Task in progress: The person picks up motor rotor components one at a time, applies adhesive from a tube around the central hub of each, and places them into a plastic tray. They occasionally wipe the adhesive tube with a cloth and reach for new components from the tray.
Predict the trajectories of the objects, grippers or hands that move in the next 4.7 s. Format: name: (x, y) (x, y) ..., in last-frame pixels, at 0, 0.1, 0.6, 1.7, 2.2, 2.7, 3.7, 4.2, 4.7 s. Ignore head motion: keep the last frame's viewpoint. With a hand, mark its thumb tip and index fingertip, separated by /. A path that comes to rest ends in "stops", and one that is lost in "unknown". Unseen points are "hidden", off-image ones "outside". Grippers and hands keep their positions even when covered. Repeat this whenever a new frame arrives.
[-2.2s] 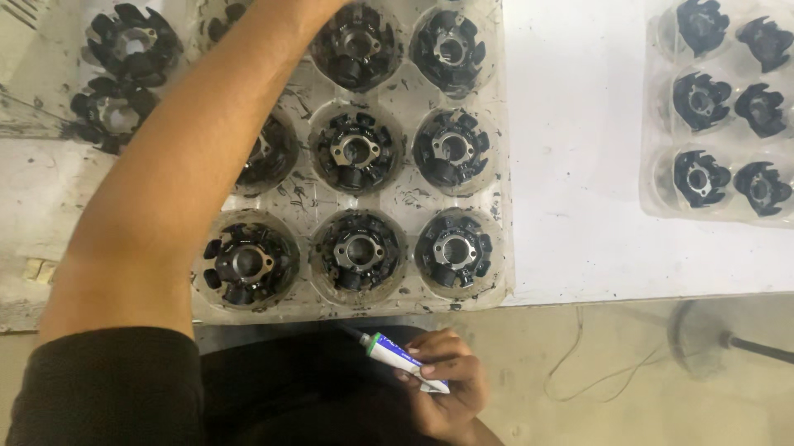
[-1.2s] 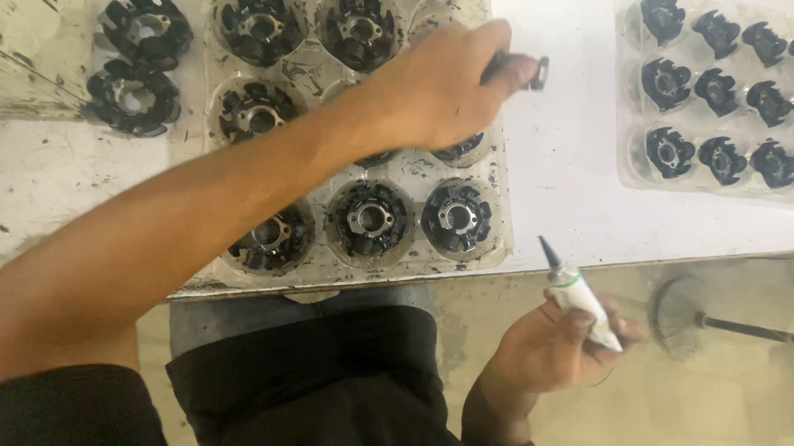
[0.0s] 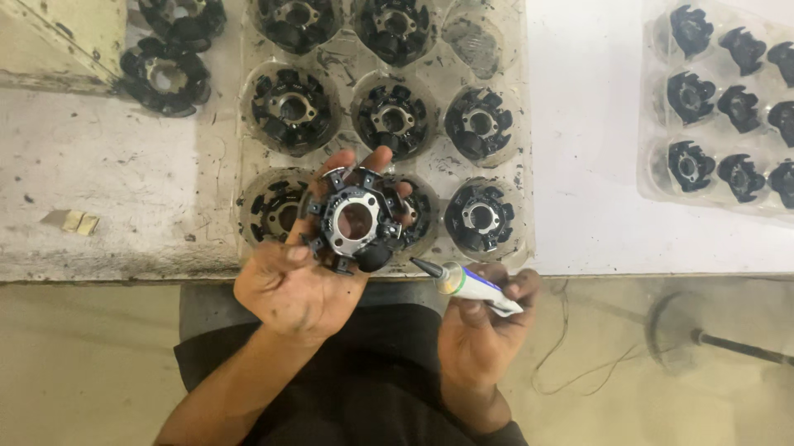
adhesive tube: (474, 286) (474, 297) (443, 324) (438, 332) (447, 328) (447, 329) (465, 360) (482, 336) (555, 307)
black motor rotor with metal hub: (355, 221) (345, 235) (338, 261) (350, 256) (360, 262) (365, 262) (439, 124) (476, 54) (476, 54)
left hand: (298, 247)/(352, 165) (297, 238)/(349, 183) (334, 275)/(357, 234) (313, 260)/(345, 229) (298, 244)/(341, 216) (305, 243)/(346, 217) unknown
right hand: (471, 300)/(507, 295) (477, 304)/(515, 308) (444, 314)/(483, 339) (445, 321)/(474, 350) (451, 320)/(489, 347) (448, 322)/(489, 349) (470, 367)/(509, 376) (483, 343)/(520, 349) (564, 319)/(583, 324)

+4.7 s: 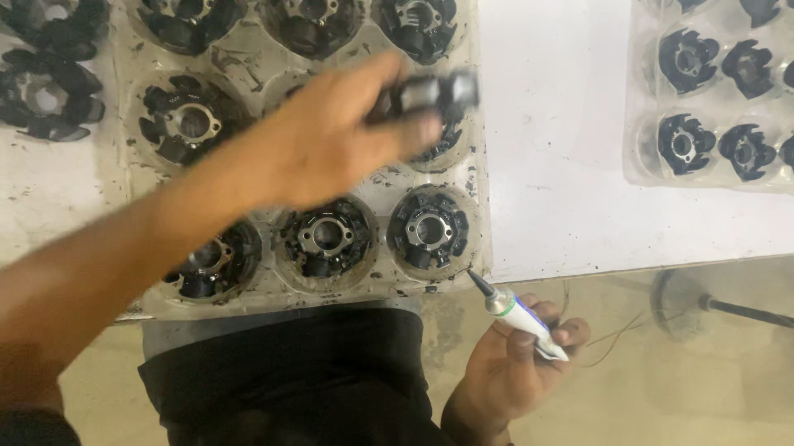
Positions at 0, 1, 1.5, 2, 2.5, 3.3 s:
adhesive tube: (521, 320) (399, 351) (380, 367) (381, 369) (387, 369) (408, 369)
black motor rotor with metal hub: (424, 98) (17, 440) outside (16, 441) (39, 408) (173, 367)
left hand: (406, 120)/(391, 121) (199, 356)/(251, 281) (247, 360)/(267, 308) (250, 350)/(277, 299) (230, 332)/(267, 286) (225, 305)/(267, 260)
right hand: (530, 335)/(553, 339) (395, 362)/(443, 358) (386, 356)/(417, 388) (391, 363)/(416, 391) (393, 361)/(422, 391) (431, 368)/(454, 393)

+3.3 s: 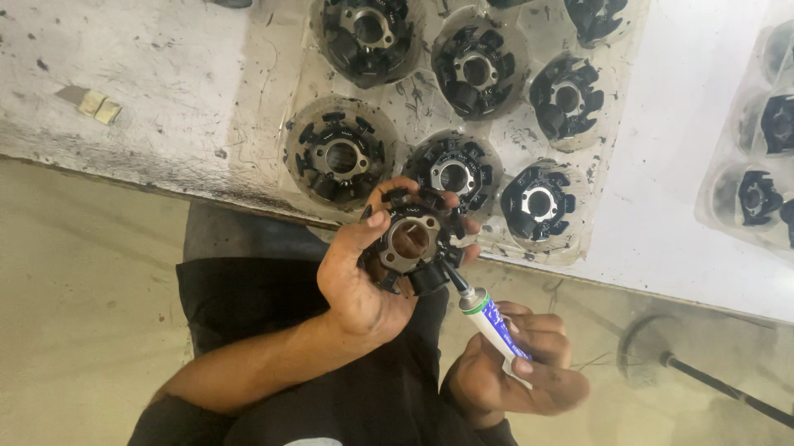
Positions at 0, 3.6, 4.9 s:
adhesive tube: (493, 326) (358, 274) (317, 249)
black motor rotor with metal hub: (413, 239) outside outside
dark gray cloth: hidden outside (209, 251)
left hand: (372, 213)/(411, 185) outside (226, 248)/(227, 223)
right hand: (519, 330)/(536, 357) (358, 282)/(402, 284) (321, 258)/(340, 232)

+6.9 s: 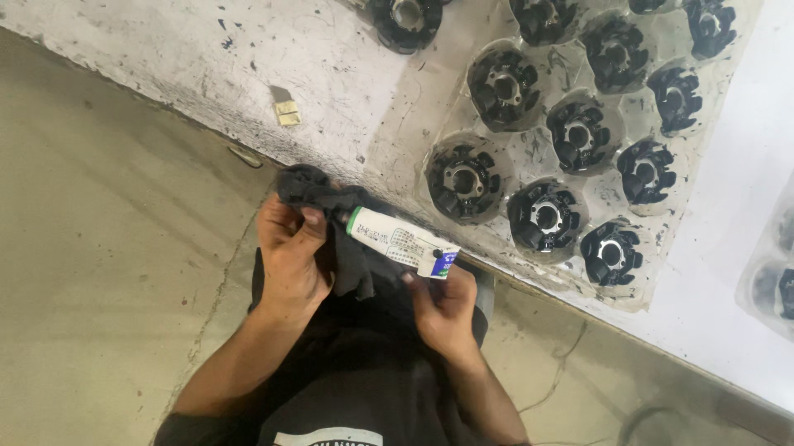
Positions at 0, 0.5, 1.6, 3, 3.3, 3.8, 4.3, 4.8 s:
adhesive tube: (397, 242) (395, 245) (430, 265) (416, 267) (420, 264) (410, 273) (409, 299) (403, 290)
dark gray cloth: (325, 211) (314, 219) (364, 270) (341, 273) (349, 274) (333, 260) (352, 288) (370, 269)
left hand: (315, 208)/(323, 192) (313, 231)/(313, 208) (379, 268)/(369, 247) (354, 276)/(338, 246) (366, 271)/(355, 251) (349, 268)/(341, 239) (357, 285)/(359, 267) (370, 264)/(381, 254)
right hand: (410, 278)/(407, 267) (370, 294)/(397, 246) (453, 269)/(474, 254) (430, 289)/(471, 258) (438, 280)/(483, 256) (426, 294)/(437, 283) (424, 307)/(438, 293) (402, 304)/(400, 302)

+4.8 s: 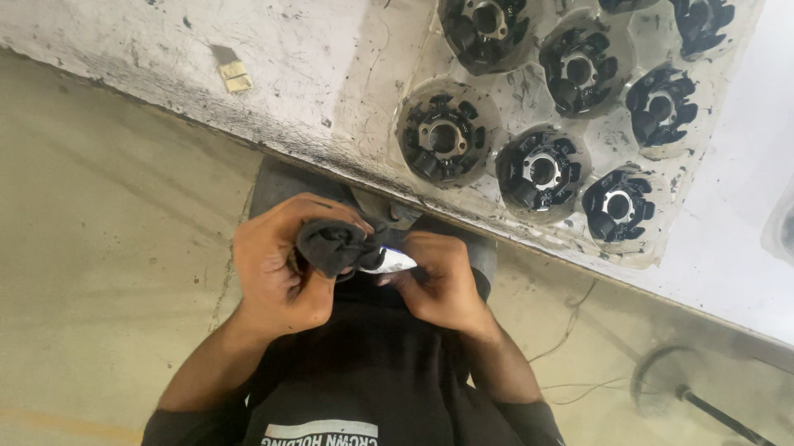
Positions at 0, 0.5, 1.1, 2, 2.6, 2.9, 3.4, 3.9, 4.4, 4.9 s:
adhesive tube: (390, 260) (377, 266) (383, 262) (401, 254) (399, 275) (393, 261) (389, 258) (389, 257) (368, 256) (375, 253)
dark gray cloth: (339, 245) (333, 224) (342, 221) (334, 229) (302, 243) (305, 234) (318, 246) (328, 228) (305, 208) (330, 201)
left hand: (339, 240)/(350, 227) (348, 230)/(344, 212) (359, 229)/(351, 214) (353, 237)/(350, 215) (299, 272)/(312, 234) (304, 259)/(310, 220) (321, 264)/(326, 233) (344, 234)/(342, 217) (314, 233)/(321, 202) (342, 219)/(345, 197)
right hand: (390, 275)/(386, 274) (377, 295)/(379, 285) (375, 290)/(382, 283) (409, 251)/(410, 232) (421, 323)/(425, 268) (408, 295)/(415, 272) (390, 273)/(400, 273) (384, 277)/(385, 271) (387, 267)/(372, 279) (394, 263)/(376, 274)

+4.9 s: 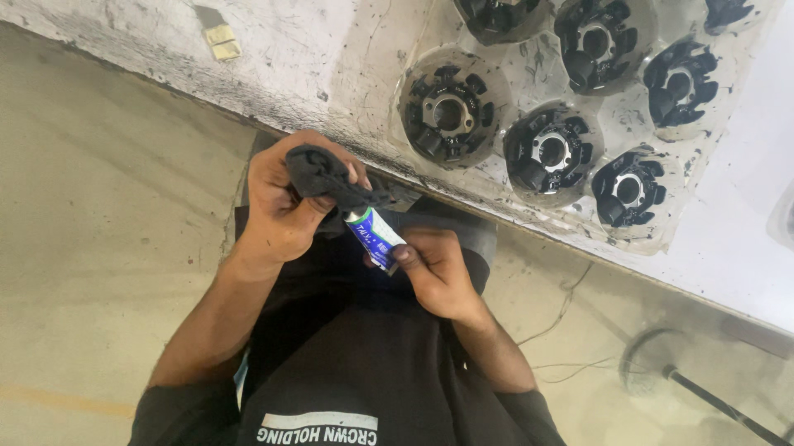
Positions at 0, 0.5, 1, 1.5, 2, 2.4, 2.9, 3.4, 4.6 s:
adhesive tube: (375, 235) (394, 234) (419, 224) (416, 219) (420, 230) (417, 229) (426, 235) (429, 224) (429, 243)
dark gray cloth: (329, 180) (341, 125) (384, 97) (397, 116) (393, 120) (391, 110) (406, 117) (420, 136) (410, 140)
left hand: (342, 200)/(345, 176) (340, 142)/(354, 116) (383, 116)/(400, 96) (410, 150)/(412, 129) (403, 153)/(405, 129) (399, 139)/(406, 113) (412, 139)/(418, 123) (432, 163)/(425, 150) (415, 162)/(420, 146)
right hand: (394, 246)/(376, 257) (399, 319)/(429, 273) (419, 298)/(425, 282) (422, 252)/(431, 264) (444, 267)/(463, 272) (437, 266)/(437, 272) (414, 313)/(421, 284) (432, 242)/(428, 252) (411, 317)/(425, 274)

